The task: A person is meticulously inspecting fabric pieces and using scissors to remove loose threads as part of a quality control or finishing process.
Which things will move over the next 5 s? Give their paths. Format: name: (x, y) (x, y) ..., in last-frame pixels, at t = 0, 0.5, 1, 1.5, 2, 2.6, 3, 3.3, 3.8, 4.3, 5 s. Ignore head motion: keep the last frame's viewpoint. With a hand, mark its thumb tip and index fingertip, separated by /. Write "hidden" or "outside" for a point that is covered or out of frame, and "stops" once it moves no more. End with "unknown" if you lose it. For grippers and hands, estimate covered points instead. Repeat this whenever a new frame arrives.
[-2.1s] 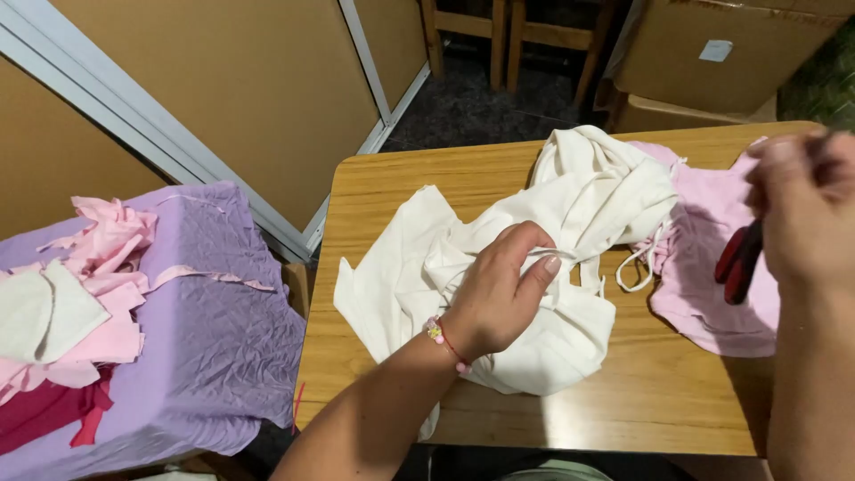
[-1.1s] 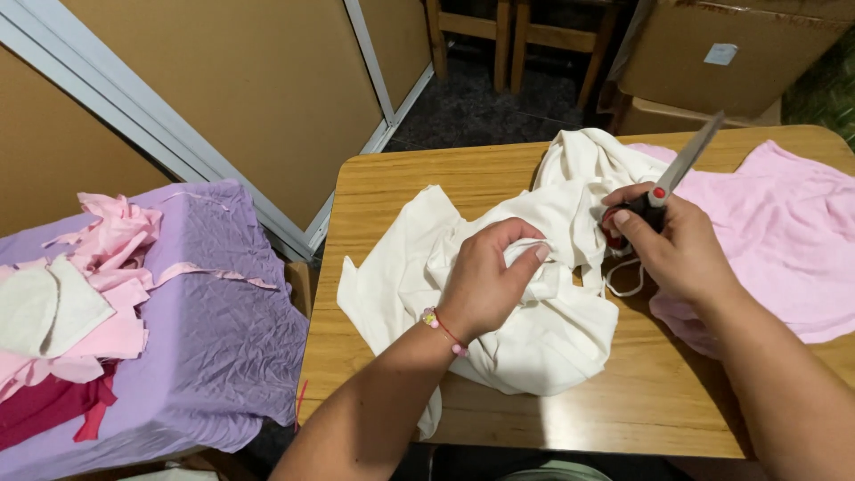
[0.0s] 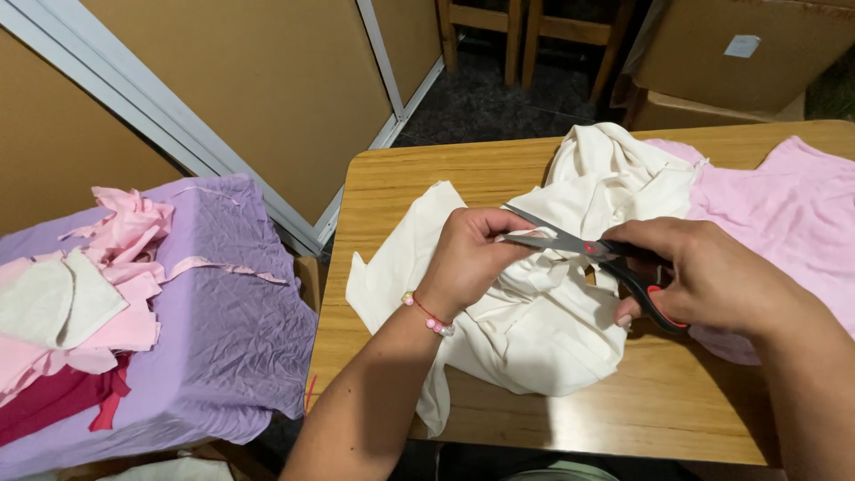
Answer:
scissors with red and black handles: (600, 251) (599, 256) (658, 190) (695, 189) (695, 226) (665, 244) (665, 241) (646, 262) (662, 254) (639, 269) (681, 241)
left hand: (540, 245)/(544, 233) (538, 255)/(543, 244) (541, 241)/(543, 230) (540, 239)/(541, 241) (558, 253)/(551, 255) (576, 264)/(577, 265) (567, 257)/(578, 253) (558, 265)/(581, 258) (564, 263)/(576, 262) stops
right hand: (614, 320)/(599, 249) (616, 314)/(603, 259) (625, 259)/(633, 220) (670, 220)/(668, 189) (651, 231)/(617, 255) (598, 265)/(612, 268) (595, 264)/(606, 261) (590, 274)/(592, 267) (596, 261)/(598, 250) (597, 275)/(590, 258) (613, 246)/(612, 237)

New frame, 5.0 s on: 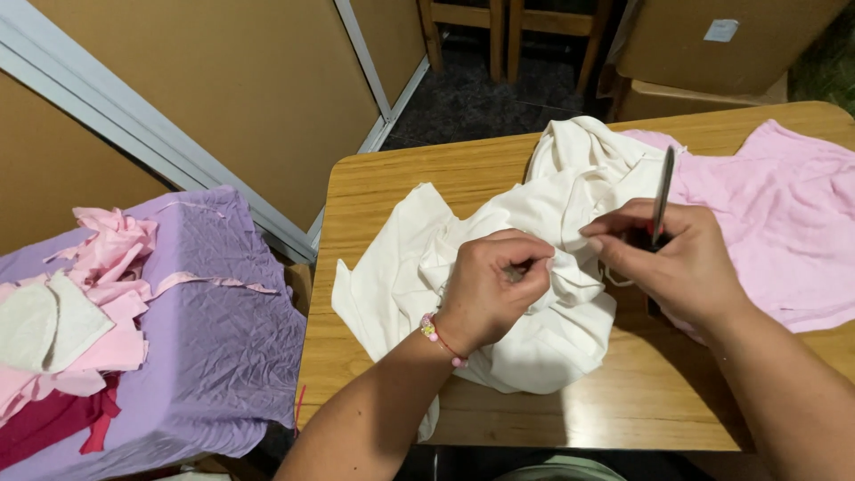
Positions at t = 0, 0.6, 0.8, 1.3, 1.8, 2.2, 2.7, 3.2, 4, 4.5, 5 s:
scissors with red and black handles: (656, 232) (621, 261) (601, 269) (663, 226) (609, 265) (606, 261) (622, 249) (616, 259) (635, 236) (615, 251) (639, 245)
left hand: (544, 264)/(557, 262) (550, 263)/(556, 273) (544, 280)/(551, 290) (547, 260)/(551, 272) (555, 266)/(557, 272) (552, 270)/(554, 268) (552, 274)/(548, 277) (553, 271)/(551, 274) (557, 268)/(552, 274) (549, 268)/(554, 267) (557, 265)/(549, 277)
right hand: (590, 241)/(589, 233) (575, 265)/(574, 252) (583, 267)/(579, 261) (626, 245)/(608, 227) (581, 266)/(572, 256) (585, 276)/(578, 255) (600, 260)/(597, 243) (581, 269)/(571, 258) (610, 251)/(600, 241) (570, 273)/(570, 253) (582, 257)/(587, 265)

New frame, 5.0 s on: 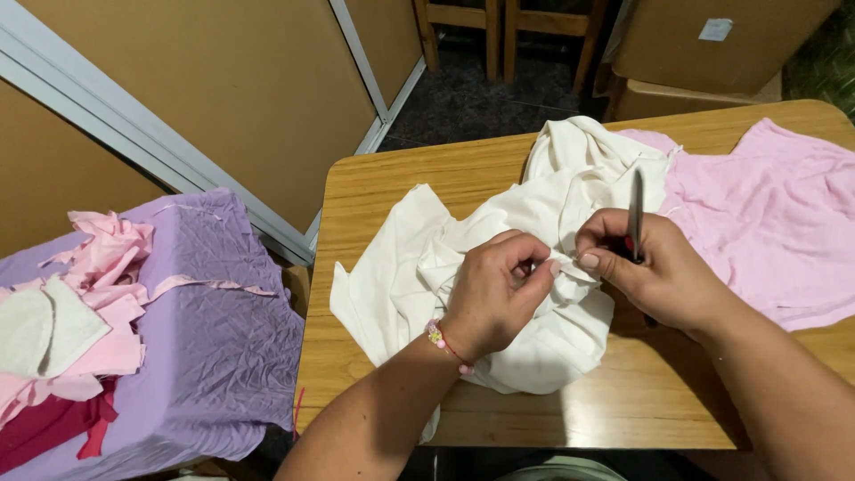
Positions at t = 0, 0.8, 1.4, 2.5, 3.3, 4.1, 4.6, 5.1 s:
scissors with red and black handles: (636, 243) (615, 254) (619, 243) (631, 237) (619, 251) (677, 214) (776, 199) (770, 149)
loose white thread: hidden hidden hidden hidden hidden hidden (688, 199) (652, 211)
left hand: (554, 264)/(546, 276) (535, 265)/(536, 275) (550, 255)/(517, 261) (547, 273)/(563, 249) (547, 258)/(556, 262) (529, 248)/(542, 253) (490, 237)/(518, 231) (522, 234)/(488, 244)
right hand: (579, 256)/(584, 264) (572, 262)/(580, 271) (576, 248)/(574, 252) (593, 253)/(593, 249) (565, 271)/(565, 244) (623, 222)/(628, 224) (783, 141)/(788, 148) (728, 171)/(767, 163)

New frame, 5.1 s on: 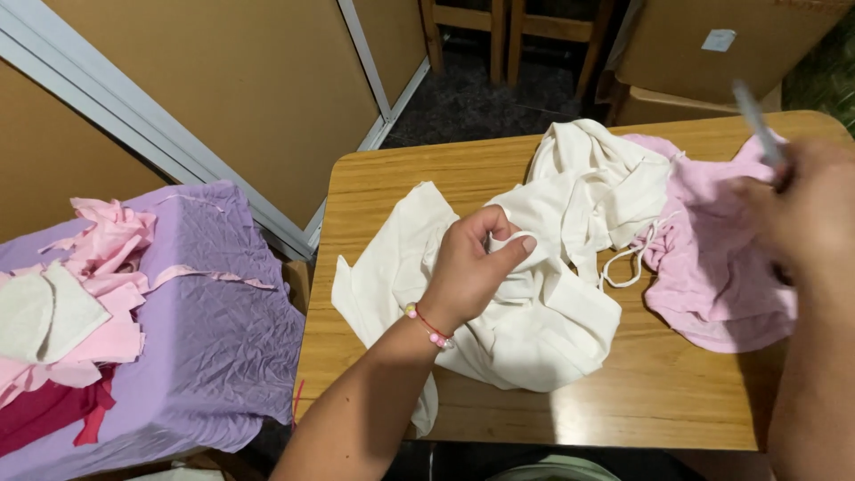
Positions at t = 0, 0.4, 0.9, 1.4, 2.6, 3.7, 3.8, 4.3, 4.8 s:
scissors with red and black handles: (779, 163) (652, 206) (642, 216) stops
loose white thread: (657, 221) (625, 231) (580, 246) (672, 224) hidden (647, 230) (658, 232) (617, 274) (598, 250)
left hand: (529, 240)/(495, 249) (535, 255)/(545, 243) (523, 253)/(542, 239) (512, 248)/(535, 241) (518, 248)/(518, 245) (511, 237)/(517, 238) (511, 236)/(521, 235) (522, 249)/(517, 229) (510, 245)/(512, 240)
right hand: (733, 184)/(771, 176) (637, 221)/(666, 193) (599, 240)/(594, 252) (721, 174)/(707, 176) (583, 260)/(572, 270) (677, 243)/(665, 283) (669, 248)/(661, 283) (613, 293)/(628, 314) (594, 274)/(582, 260)

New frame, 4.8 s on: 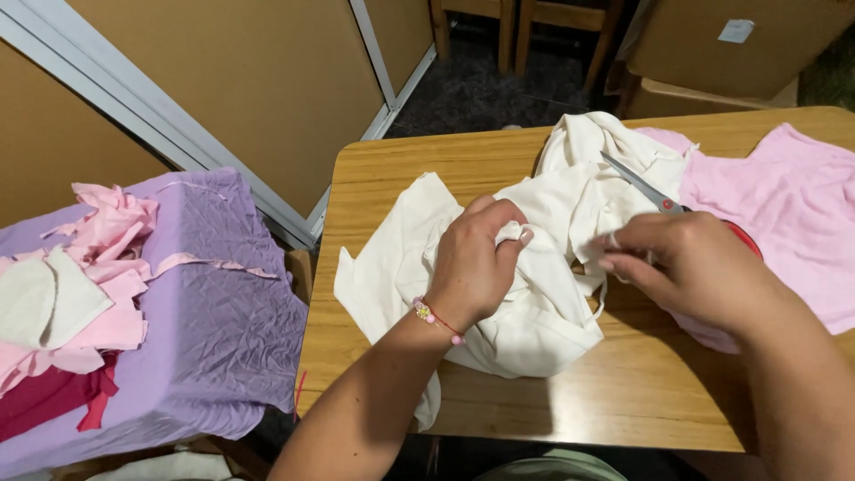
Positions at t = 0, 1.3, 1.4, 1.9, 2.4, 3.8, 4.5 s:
loose white thread: (611, 242) (664, 214) (630, 205) (700, 206) (679, 221) (721, 153) hidden
left hand: (521, 235)/(523, 230) (516, 237)/(501, 245) (504, 219)/(501, 221) (518, 215)/(505, 198) (479, 217)/(496, 211) (508, 215)/(510, 217) (520, 224)/(522, 197)
right hand: (606, 266)/(593, 252) (682, 228)/(640, 249) (618, 238)/(604, 198) (734, 221)/(696, 255) (719, 239)/(688, 270) (685, 191)/(706, 164) (609, 247)/(634, 275)

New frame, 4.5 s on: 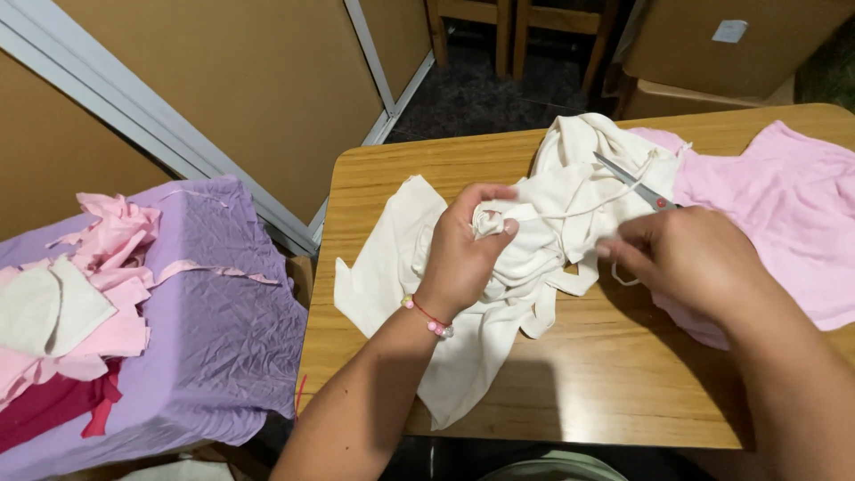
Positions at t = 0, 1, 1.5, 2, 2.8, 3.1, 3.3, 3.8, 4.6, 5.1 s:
loose white thread: hidden hidden hidden hidden (739, 139) (569, 221) (552, 232) hidden hidden hidden
left hand: (513, 223)/(515, 197) (543, 241)/(504, 239) (539, 233)/(502, 255) (504, 230)/(477, 242) (531, 239)/(518, 192) (559, 247)/(556, 218) (540, 235)/(538, 228) (426, 196)/(386, 115) (528, 227)/(551, 225) (551, 254)/(554, 227)
right hand: (603, 245)/(628, 272) (597, 247)/(605, 269) (614, 226)/(629, 246) (618, 216)/(638, 240) (721, 145)/(712, 116) (617, 284)/(548, 196) (571, 328)/(542, 209) (578, 239)/(566, 207) (552, 272)/(559, 259) (573, 260)/(568, 250)

